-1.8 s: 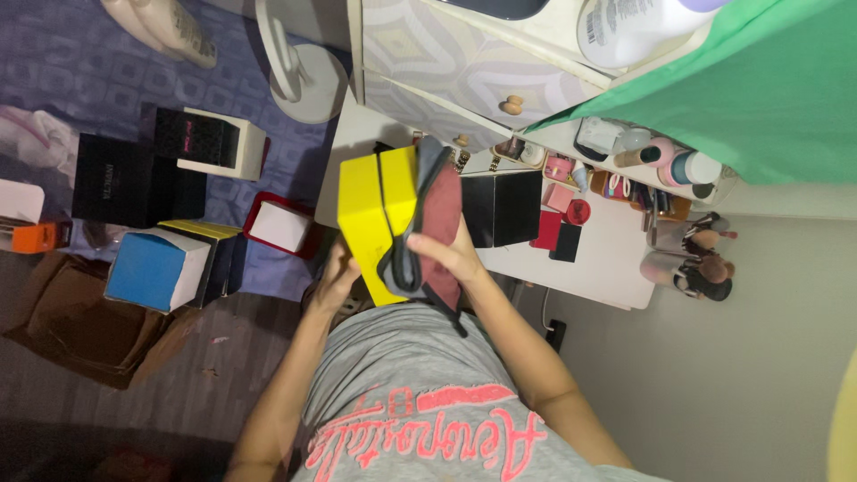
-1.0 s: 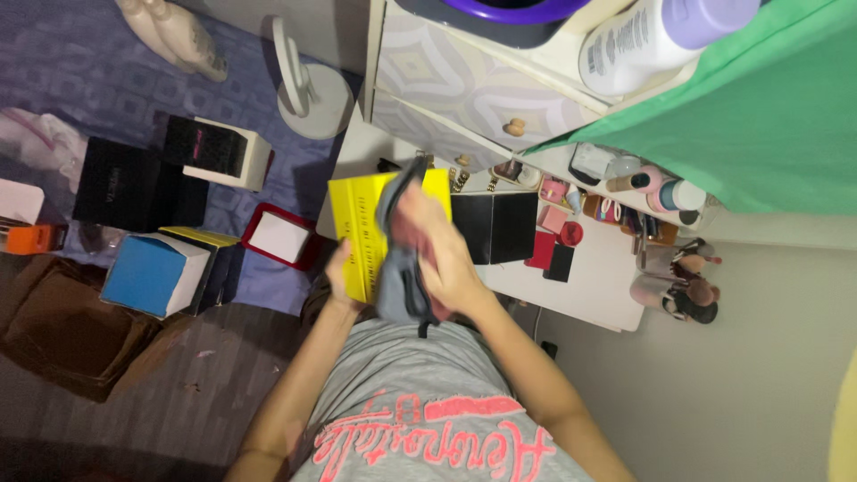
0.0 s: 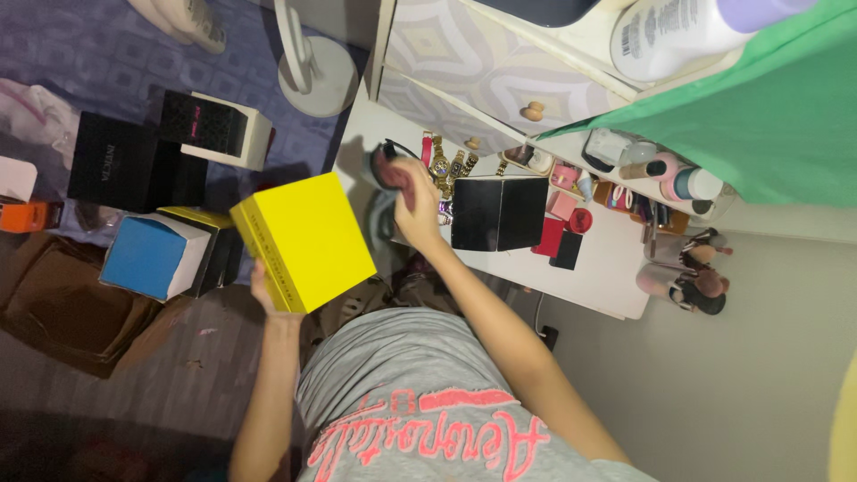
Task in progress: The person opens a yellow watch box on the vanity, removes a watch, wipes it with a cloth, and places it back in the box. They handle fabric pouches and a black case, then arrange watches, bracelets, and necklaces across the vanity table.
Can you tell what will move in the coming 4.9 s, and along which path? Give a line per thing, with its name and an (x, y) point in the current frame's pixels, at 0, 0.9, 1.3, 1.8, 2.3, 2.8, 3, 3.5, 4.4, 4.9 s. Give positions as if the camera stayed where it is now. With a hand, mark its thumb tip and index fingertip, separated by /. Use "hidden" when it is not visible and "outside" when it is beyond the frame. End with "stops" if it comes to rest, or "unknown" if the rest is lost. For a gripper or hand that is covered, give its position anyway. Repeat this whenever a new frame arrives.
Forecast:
yellow watch box: (305, 242) (426, 247) (501, 277) (555, 315) (568, 304) (555, 282) (557, 282) (556, 288) (549, 287) (556, 291)
black box sleeve: (498, 213) (498, 213) (498, 213) (494, 238) (503, 211) (482, 219) (487, 219) (481, 227) (463, 241) (459, 248)
maroon and gray cloth: (387, 181) (355, 188) stops
left hand: (254, 255)/(281, 224) (412, 279)/(431, 202) (484, 309)/(530, 248) (514, 215)/(496, 204) (487, 195)/(481, 193) (452, 192)/(462, 183) (452, 190)/(464, 191) (438, 204)/(443, 212) (422, 197)/(434, 173) (424, 213)/(431, 186)
right hand: (401, 191)/(389, 163) (497, 247)/(468, 198) (520, 303)/(524, 271) (578, 349)/(568, 328) (599, 347)/(583, 315) (584, 314)/(568, 285) (584, 314)/(571, 283) (584, 317)/(569, 286) (578, 315)/(579, 265) (584, 321)/(588, 269)

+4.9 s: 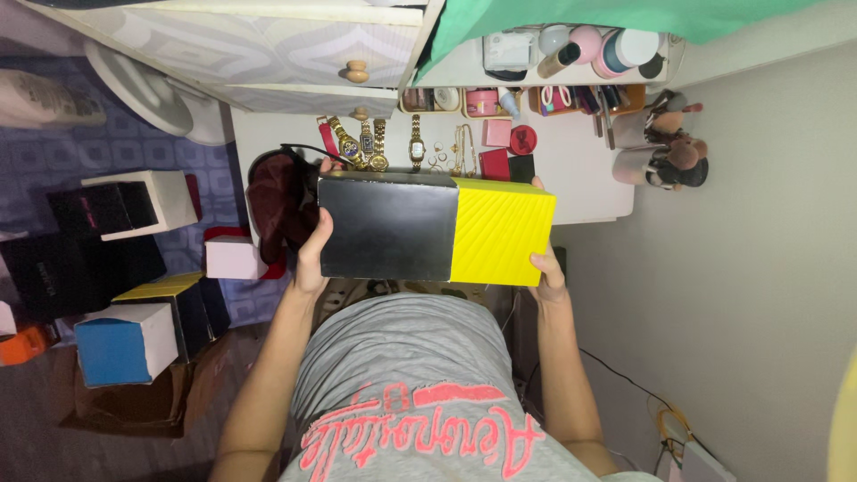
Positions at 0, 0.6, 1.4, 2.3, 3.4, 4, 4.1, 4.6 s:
yellow watch box: (502, 233) (488, 251) (621, 207) (638, 154) (555, 167) stops
black box sleeve: (387, 228) (429, 241) (584, 191) (599, 158) stops
left hand: (325, 213)/(331, 177) (399, 231)/(379, 180) (553, 209)/(544, 203) (593, 186)/(580, 174) (563, 188)/(549, 179) (385, 203)/(393, 199) (367, 207)/(375, 202) (276, 203)/(261, 182)
right hand: (534, 257)/(535, 193) (475, 258)/(485, 218) (620, 193)/(617, 176) (659, 152)/(640, 138) (609, 191)/(628, 183) (478, 184)/(476, 170) (451, 190)/(445, 177) (414, 190)/(408, 182)

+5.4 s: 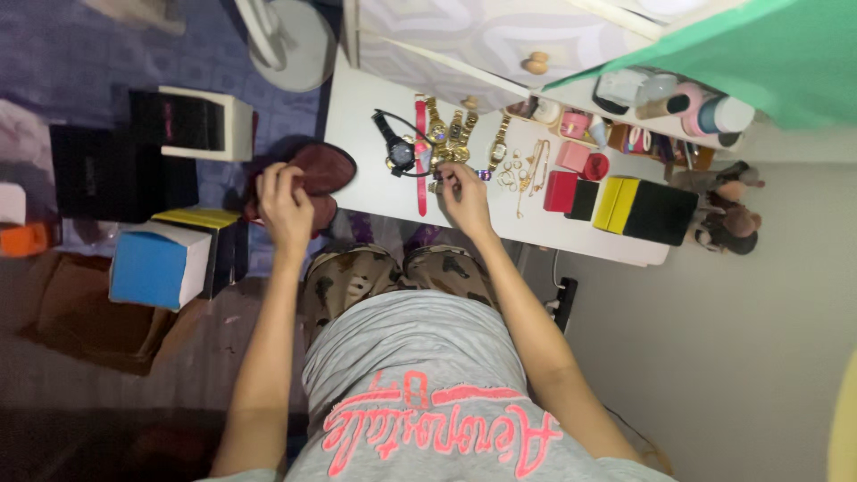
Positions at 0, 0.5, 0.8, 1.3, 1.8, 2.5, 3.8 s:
maroon and gray cloth: (308, 183) (270, 186) (265, 207) stops
left hand: (296, 184)/(299, 169) (292, 201)/(280, 171) (320, 186)/(316, 164) (450, 199)/(447, 199) (478, 211)/(498, 189) (490, 231)/(513, 200) (463, 237)/(483, 200)
right hand: (443, 174)/(437, 159) (396, 184)/(386, 176) (420, 189)/(413, 177) (514, 205)/(512, 194) (538, 184)/(538, 177) (547, 167)/(547, 166) (574, 201)/(576, 184)

